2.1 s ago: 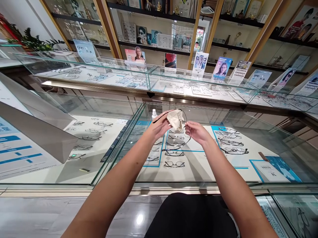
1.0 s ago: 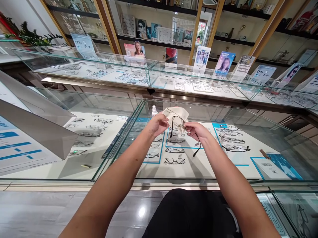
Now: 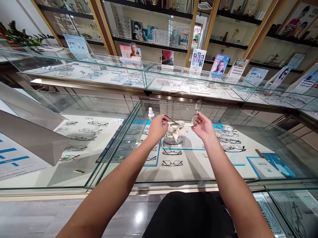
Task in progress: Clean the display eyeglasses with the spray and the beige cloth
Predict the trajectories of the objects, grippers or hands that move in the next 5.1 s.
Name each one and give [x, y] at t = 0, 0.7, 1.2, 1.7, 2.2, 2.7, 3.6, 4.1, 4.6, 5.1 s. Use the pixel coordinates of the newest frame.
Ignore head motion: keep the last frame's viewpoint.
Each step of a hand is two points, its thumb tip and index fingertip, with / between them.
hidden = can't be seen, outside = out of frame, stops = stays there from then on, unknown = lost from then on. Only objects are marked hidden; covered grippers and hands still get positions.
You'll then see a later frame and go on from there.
thin black-framed eyeglasses: [196, 114] [191, 117] [187, 113] [184, 110] [182, 111] [188, 76] [198, 48] [198, 49] [202, 52] [203, 55]
left hand: [168, 124]/[170, 122] [186, 129]/[187, 125] [179, 122]/[180, 123] [169, 113]/[170, 114] [165, 110]/[166, 110] [158, 77]/[159, 75] [146, 37]/[145, 29] [147, 36]/[146, 29] [147, 49]/[148, 37] [153, 54]/[155, 37]
right hand: [198, 112]/[197, 113] [193, 112]/[191, 113] [190, 114]/[189, 112] unknown

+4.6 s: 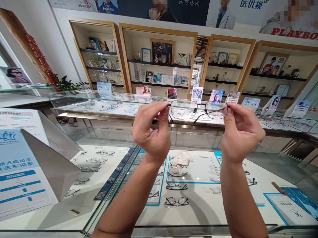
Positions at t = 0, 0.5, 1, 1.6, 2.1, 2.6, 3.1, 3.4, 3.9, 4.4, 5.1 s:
thin black-framed eyeglasses: [198, 110] [199, 110] [200, 110] [197, 106] [199, 107] [203, 109] [186, 136] [185, 141] [185, 143] [183, 145] [187, 158]
left hand: [167, 111]/[168, 106] [170, 114]/[172, 107] [170, 112]/[171, 107] [167, 107]/[169, 101] [171, 110]/[173, 105] [181, 111]/[181, 109] [171, 138]/[174, 136] [171, 142]/[173, 141] [174, 143]/[176, 142] [173, 142]/[176, 140] [178, 145]/[182, 145]
right hand: [228, 110]/[228, 104] [227, 108]/[226, 104] [228, 108]/[227, 104] [228, 109]/[227, 103] [230, 108]/[228, 101] [228, 107]/[227, 104] [206, 135]/[202, 132] [201, 140]/[199, 138] [200, 141]/[199, 139] [199, 146]/[196, 142] [190, 158]/[191, 159]

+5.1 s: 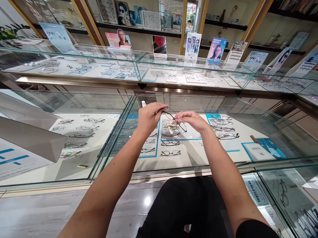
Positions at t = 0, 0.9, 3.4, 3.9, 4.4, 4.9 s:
thin black-framed eyeglasses: [174, 120] [178, 112] hidden [218, 112] stops
right hand: [177, 120]/[178, 121] [183, 112]/[185, 114] [180, 116]/[184, 123] [178, 115]/[180, 122] [195, 142]/[201, 156] [205, 175]/[208, 180]

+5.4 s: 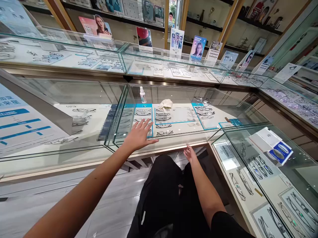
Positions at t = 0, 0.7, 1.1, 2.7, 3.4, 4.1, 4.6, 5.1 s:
thin metal-framed eyeglasses: [206, 104] [206, 104] [206, 104] [203, 100] [199, 105] [181, 130] [181, 116] [182, 109]
white display case drawer: [166, 149] [168, 156] [168, 163] stops
left hand: [158, 140]/[153, 122] [157, 141]/[153, 123] [157, 141]/[153, 124] [156, 124]/[151, 117] [157, 124]/[149, 115] stops
right hand: [187, 145]/[188, 147] [189, 152]/[190, 156] [191, 163]/[193, 166] [199, 99]/[200, 99] [194, 118]/[191, 105] [179, 140]/[181, 130] [177, 121]/[180, 114] [179, 113]/[183, 109]

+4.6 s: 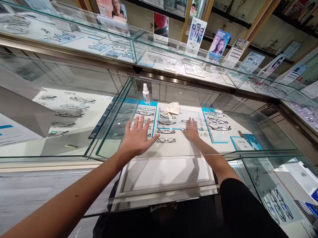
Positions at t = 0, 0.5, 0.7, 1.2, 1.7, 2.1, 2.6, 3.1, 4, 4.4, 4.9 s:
thin metal-framed eyeglasses: [188, 123] [191, 114] [192, 113] [192, 113] stops
dark thin-rimmed eyeglasses: [217, 115] [217, 115] [217, 115] [217, 115] [217, 115] [217, 115] [219, 112] [217, 113] [219, 114] [190, 163] [189, 149]
right hand: [183, 128]/[188, 120] [187, 118]/[191, 113] [187, 118]/[191, 112] [189, 118]/[192, 114] [173, 152]/[181, 154] [172, 169]/[186, 165] [220, 112]/[218, 113] [217, 110]/[217, 113] [222, 115]/[221, 106] [200, 191]/[190, 171] [182, 162]/[186, 153]

